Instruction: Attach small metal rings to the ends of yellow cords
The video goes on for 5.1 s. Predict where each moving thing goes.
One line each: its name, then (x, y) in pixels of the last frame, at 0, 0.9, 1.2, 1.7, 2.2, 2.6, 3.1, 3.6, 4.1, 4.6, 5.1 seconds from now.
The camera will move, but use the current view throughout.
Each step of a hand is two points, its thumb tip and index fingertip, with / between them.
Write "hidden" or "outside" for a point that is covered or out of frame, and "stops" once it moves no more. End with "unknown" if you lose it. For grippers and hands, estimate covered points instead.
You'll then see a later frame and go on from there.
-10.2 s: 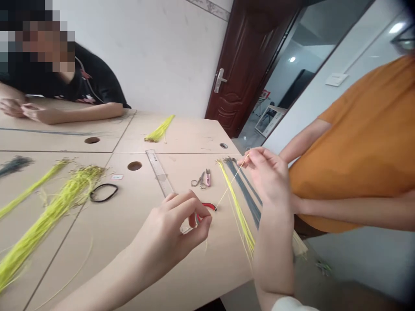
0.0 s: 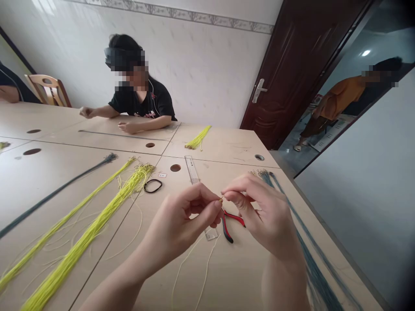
single yellow cord with metal ring: (220, 203) (213, 202) (214, 203) (212, 207) (188, 246) (185, 256) (192, 263) (202, 266) (202, 278) (203, 276) (201, 280)
red and black pliers: (228, 220) (228, 220) (228, 220) (228, 220) (228, 220) (225, 218) (237, 239) (269, 272) (258, 261) (264, 259) (257, 253)
left hand: (217, 203)/(218, 215) (206, 206)/(212, 210) (207, 209)/(213, 216) (210, 201)/(204, 216) (195, 193)/(189, 210) (199, 201)/(193, 220) (208, 207)/(203, 226) (233, 223)/(227, 239) (238, 235)/(232, 250) (240, 232)/(235, 246) (241, 236)/(236, 255)
right hand: (228, 194)/(226, 201) (219, 203)/(217, 206) (219, 203)/(220, 208) (221, 207)/(213, 210) (226, 226)/(231, 218) (224, 231)/(230, 221) (241, 241)/(230, 240) (255, 278)/(254, 256) (248, 268)/(248, 256) (251, 263)/(252, 250) (250, 259)/(249, 247)

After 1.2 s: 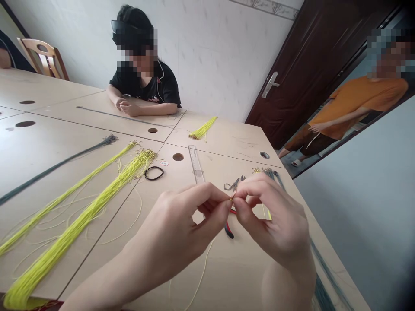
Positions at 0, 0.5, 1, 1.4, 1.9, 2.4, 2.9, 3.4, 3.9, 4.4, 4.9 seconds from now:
single yellow cord with metal ring: (231, 200) (230, 204) (208, 253) (206, 266) (213, 274) (219, 274) (219, 289) (220, 285) (219, 291) (214, 280) (212, 284)
red and black pliers: (230, 220) (230, 220) (230, 220) (227, 213) (241, 236) (286, 281) (271, 266) (277, 264) (271, 258) (271, 259) (273, 262)
left hand: (222, 206)/(230, 216) (230, 198)/(222, 215) (216, 188)/(210, 209) (223, 198)/(216, 221) (233, 207)/(226, 229) (259, 227)/(250, 245) (265, 242)/(255, 258) (267, 239)/(258, 253) (268, 243)/(260, 265) (269, 246)/(259, 265) (272, 249)/(262, 264)
right hand: (236, 201)/(238, 207) (237, 205)/(231, 209) (229, 221)/(233, 213) (225, 226)/(232, 216) (246, 239)/(233, 236) (269, 285)/(268, 260) (257, 271)/(261, 260) (260, 266)/(265, 254) (260, 262)/(263, 250) (260, 262)/(263, 253) (260, 264)/(262, 258)

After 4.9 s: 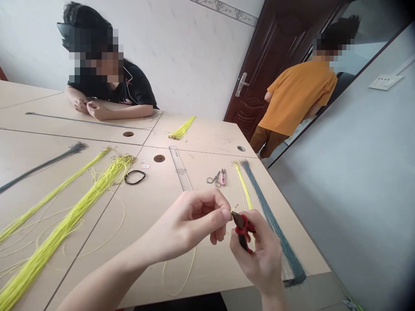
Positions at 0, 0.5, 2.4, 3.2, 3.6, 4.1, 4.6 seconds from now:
single yellow cord with metal ring: (195, 251) (229, 216) (222, 216) (224, 217) (227, 215) (229, 217) (230, 209)
red and black pliers: (243, 227) (242, 225) (235, 224) (238, 224) (242, 220) (244, 218) (253, 213)
left hand: (233, 210)/(228, 223) (229, 213)/(226, 231) unknown
right hand: (235, 233)/(234, 226) (233, 232)/(233, 221) (225, 237)/(226, 230) (226, 239)/(228, 229) (234, 227)/(234, 228) (236, 225)/(237, 224) (242, 222)/(242, 219)

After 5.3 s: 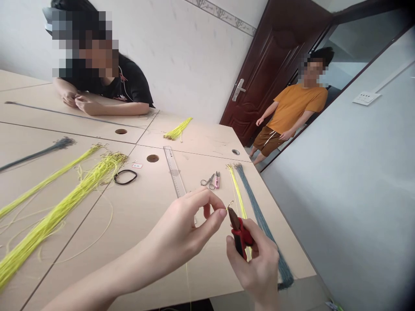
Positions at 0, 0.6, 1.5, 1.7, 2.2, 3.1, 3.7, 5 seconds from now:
single yellow cord with metal ring: (217, 229) (211, 236) (218, 224) (219, 223) (195, 264) (189, 256) (164, 265) (171, 222)
red and black pliers: (238, 231) (236, 236) (232, 235) (233, 234) (248, 225) (202, 234) (206, 233) (206, 233)
thin bundle of yellow cords: (243, 210) (243, 210) (243, 210) (243, 210) (243, 210) (243, 210) (245, 226) (242, 215)
left hand: (221, 208)/(221, 221) (230, 212)/(223, 226) (208, 257)/(197, 264) (212, 257)/(199, 261) (201, 218)/(194, 245) (190, 183)/(179, 215) (178, 188)/(173, 223) (180, 175)/(175, 205)
right hand: (229, 235)/(230, 228) (228, 242)/(227, 236) (224, 241)/(223, 235) (223, 242)/(222, 235) (235, 232)/(236, 230) (196, 233)/(201, 222) (232, 180)/(235, 179) (228, 166)/(231, 164)

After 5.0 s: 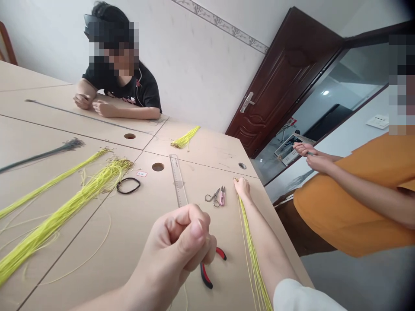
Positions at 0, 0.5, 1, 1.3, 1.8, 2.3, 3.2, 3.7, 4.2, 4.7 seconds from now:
single yellow cord with metal ring: (185, 287) (187, 285) (187, 286) (194, 291) (198, 305) (202, 309) outside outside outside outside
thin bundle of yellow cords: (250, 242) (249, 238) (250, 238) (250, 240) (253, 244) (256, 250) (257, 256) (259, 258) (261, 259) (262, 262)
left hand: (201, 220)/(187, 250) (203, 221)/(187, 250) (205, 217)/(190, 249) (211, 221)/(193, 252) (216, 227)/(195, 257) (218, 230)/(195, 260) (219, 242)/(202, 273) (218, 241)/(199, 273) (223, 242)/(201, 272) (223, 244)/(199, 271)
right hand: (234, 181)/(237, 180) (237, 178)/(241, 176) (240, 185)/(243, 183) (240, 194)/(243, 191) (242, 199)/(245, 196) (243, 205)/(245, 202) (246, 224)/(249, 224) (251, 239)/(253, 242) (259, 258)/(259, 263) (258, 269)/(262, 277)

